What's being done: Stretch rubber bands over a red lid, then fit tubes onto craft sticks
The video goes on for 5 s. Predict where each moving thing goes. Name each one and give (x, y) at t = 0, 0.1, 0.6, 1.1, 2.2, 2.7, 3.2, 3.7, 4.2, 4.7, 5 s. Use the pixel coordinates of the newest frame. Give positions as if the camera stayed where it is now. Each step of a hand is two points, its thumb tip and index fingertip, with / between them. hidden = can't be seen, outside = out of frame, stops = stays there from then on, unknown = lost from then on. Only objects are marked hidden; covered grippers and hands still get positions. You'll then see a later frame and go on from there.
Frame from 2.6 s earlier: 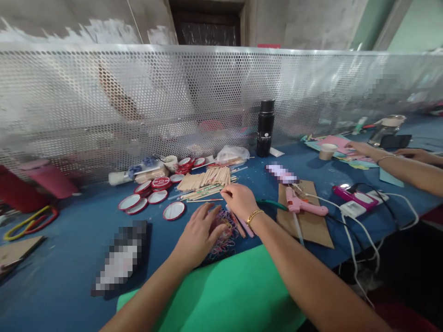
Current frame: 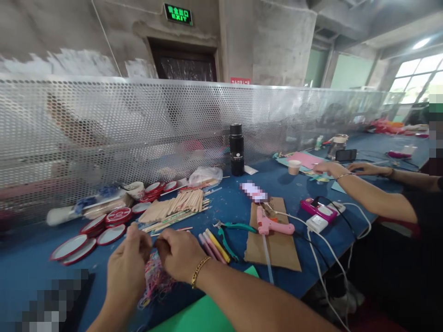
flat wooden craft stick: hidden hidden (142, 227) (139, 230) (124, 233) (119, 237) (114, 236) (117, 234) (136, 234) (154, 229) (165, 227)
thin wooden skewer: (179, 231) (179, 231) (179, 231) (179, 231) (179, 231) (155, 228) (140, 236) (141, 236) (152, 230) (178, 229) (178, 229)
right hand: (158, 244)/(157, 249) (159, 246)/(158, 250) (205, 197)/(205, 203) unknown

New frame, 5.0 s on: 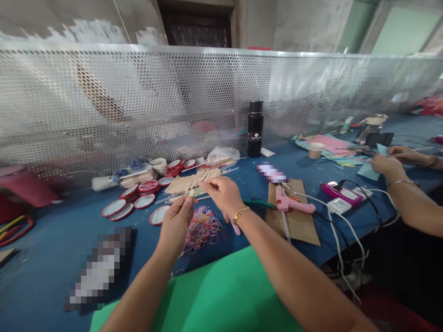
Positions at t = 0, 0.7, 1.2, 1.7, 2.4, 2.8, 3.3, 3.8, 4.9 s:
flat wooden craft stick: (190, 196) (188, 194) (188, 193) (175, 201) (197, 205) (183, 197) (187, 194) (201, 221) (205, 218)
peach marker pen: (226, 217) (226, 217) (223, 209) (202, 212) (230, 165) (204, 189) (216, 180) hidden hidden
left hand: (196, 196)/(197, 204) (192, 196)/(194, 202) (194, 196)/(195, 201) (190, 194)/(190, 195) (208, 201)/(205, 217) (197, 196)/(197, 204) (194, 196)/(194, 202) (204, 201)/(207, 216) (210, 204)/(212, 214)
right hand: (201, 183)/(203, 191) (225, 188)/(224, 191) (218, 204)/(220, 205) (193, 204)/(199, 210) (225, 159)/(220, 173) (191, 200)/(195, 190) (205, 186)/(207, 180) (194, 192)/(201, 185) (203, 198)/(207, 204)

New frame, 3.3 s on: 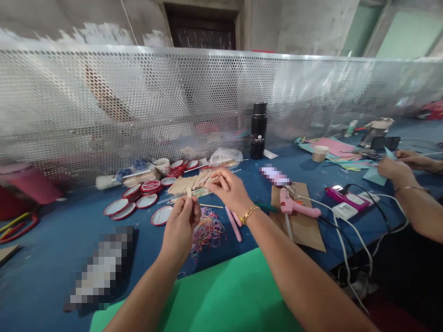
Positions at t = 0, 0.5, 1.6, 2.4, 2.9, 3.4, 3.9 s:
flat wooden craft stick: (190, 195) (204, 223) (207, 220) (206, 218) (204, 216) (206, 216) (202, 213)
peach marker pen: (222, 181) hidden (208, 198) (209, 196) (210, 193) (212, 194) (215, 192)
left hand: (196, 197)/(196, 203) (207, 203)/(209, 217) (213, 206)/(214, 216) (211, 205)/(213, 221) (211, 205)/(213, 221) (212, 205)/(213, 220) (209, 204)/(212, 219)
right hand: (208, 187)/(210, 181) (197, 193)/(204, 186) (206, 199)/(210, 206) (211, 197)/(211, 203) stops

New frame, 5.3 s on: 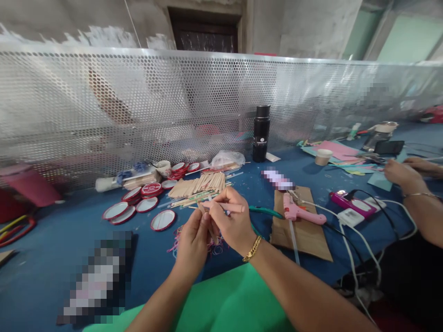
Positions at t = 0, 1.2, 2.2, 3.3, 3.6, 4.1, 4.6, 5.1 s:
flat wooden craft stick: (207, 221) (205, 220) (203, 218) (206, 220) (204, 221) (200, 222) (213, 218) (207, 233)
peach marker pen: (228, 207) (316, 207) hidden hidden (229, 223) (264, 232) (264, 183) (230, 211)
smartphone with lit screen: (278, 179) (278, 179) (273, 176) (253, 173) stops
left hand: (214, 210)/(215, 223) (211, 206)/(212, 215) (210, 207)/(211, 217) (209, 207)/(213, 215) (191, 200)/(197, 207) (196, 202)/(202, 209) (214, 201)/(219, 212) (211, 217)/(215, 228)
right hand: (212, 203)/(214, 209) (311, 217)/(305, 206) (272, 184)/(281, 169) (253, 146)/(266, 137) (212, 213)/(228, 211) (248, 236)/(250, 229) (256, 168)/(243, 169) (220, 204)/(215, 205)

